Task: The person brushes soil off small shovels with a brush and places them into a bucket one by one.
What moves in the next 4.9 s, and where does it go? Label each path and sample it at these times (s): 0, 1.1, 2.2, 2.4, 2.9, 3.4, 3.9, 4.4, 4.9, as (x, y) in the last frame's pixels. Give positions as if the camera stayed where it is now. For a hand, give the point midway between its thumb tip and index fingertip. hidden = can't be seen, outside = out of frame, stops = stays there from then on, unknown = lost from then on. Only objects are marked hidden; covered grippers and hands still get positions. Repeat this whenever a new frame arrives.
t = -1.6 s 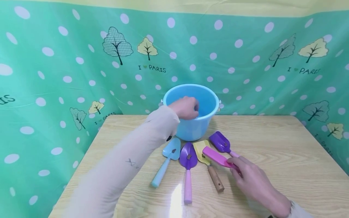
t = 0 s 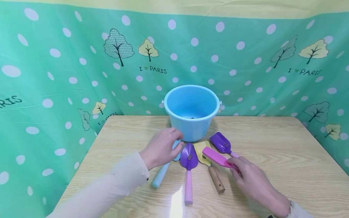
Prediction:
pink scrubbing brush: (222, 161) (223, 162) (223, 161) (223, 161) (222, 162) (218, 161) (211, 161) (202, 161) (191, 160)
left hand: (181, 143) (170, 164) (165, 168) (164, 168) (162, 168) (162, 168) (161, 169) (158, 171) (157, 172)
right hand: (228, 167) (228, 169) (229, 168) (229, 169) (228, 169) (224, 167) (216, 166) (207, 166) (194, 166)

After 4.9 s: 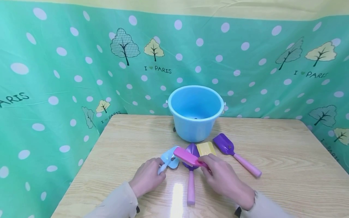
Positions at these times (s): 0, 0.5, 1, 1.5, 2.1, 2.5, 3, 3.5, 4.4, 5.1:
light blue shovel: (166, 165) (164, 166) (164, 167) (164, 168) (164, 169) stops
pink scrubbing brush: (195, 160) (185, 162) (182, 164) (184, 162) (187, 157) (189, 155) (189, 153) (182, 157) (181, 163) (188, 156)
left hand: (160, 171) (159, 173) (160, 174) (160, 175) (159, 176) (158, 177) stops
right hand: (198, 166) (187, 167) (184, 169) (185, 167) (189, 162) (190, 159) (191, 157) (184, 162) (182, 168) (189, 161)

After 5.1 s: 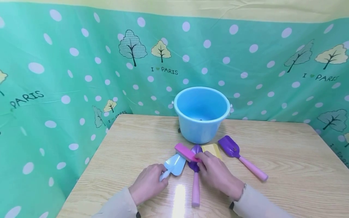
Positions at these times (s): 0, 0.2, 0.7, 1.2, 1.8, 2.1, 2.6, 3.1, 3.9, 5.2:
pink scrubbing brush: (193, 157) (194, 156) (197, 154) (189, 161) (183, 169) (186, 165) (192, 159) (196, 157) (201, 155) (202, 155)
right hand: (194, 162) (195, 161) (198, 159) (190, 166) (185, 175) (188, 171) (193, 165) (198, 161) (203, 160) (204, 161)

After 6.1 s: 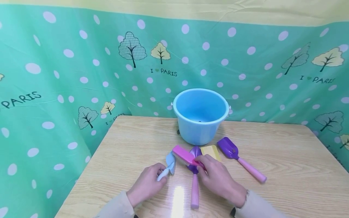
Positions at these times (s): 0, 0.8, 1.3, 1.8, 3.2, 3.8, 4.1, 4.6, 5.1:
pink scrubbing brush: (192, 159) (182, 165) (184, 163) (189, 160) (181, 166) (188, 161) (191, 159) (195, 158) (197, 157)
right hand: (194, 165) (184, 171) (185, 170) (190, 166) (184, 173) (190, 168) (193, 166) (195, 164) (198, 163)

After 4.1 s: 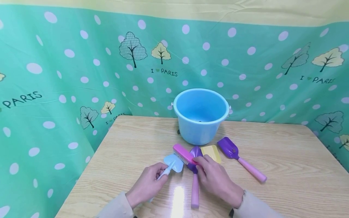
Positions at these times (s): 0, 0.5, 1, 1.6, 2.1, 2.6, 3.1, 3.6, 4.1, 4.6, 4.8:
light blue shovel: (168, 170) (168, 171) (168, 170) (169, 169) (169, 167) (168, 163) (163, 153) (161, 142) (168, 132) (176, 121) (181, 118)
pink scrubbing brush: (191, 159) (195, 158) (197, 157) (203, 158) (211, 159) (220, 161) (229, 162) (236, 163) (242, 163) (246, 163) (248, 163)
left hand: (166, 176) (166, 176) (166, 175) (167, 173) (167, 171) (166, 167) (160, 157) (159, 146) (166, 134) (173, 124) (176, 122)
right hand: (193, 165) (196, 164) (198, 163) (206, 164) (215, 166) (224, 167) (233, 169) (241, 170) (249, 171) (252, 171) (253, 171)

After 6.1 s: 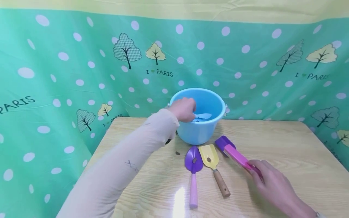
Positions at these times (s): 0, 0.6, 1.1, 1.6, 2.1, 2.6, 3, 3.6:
left hand: (190, 114) (196, 116) (199, 116) (196, 115) (199, 113) (201, 119) (197, 120) (190, 140)

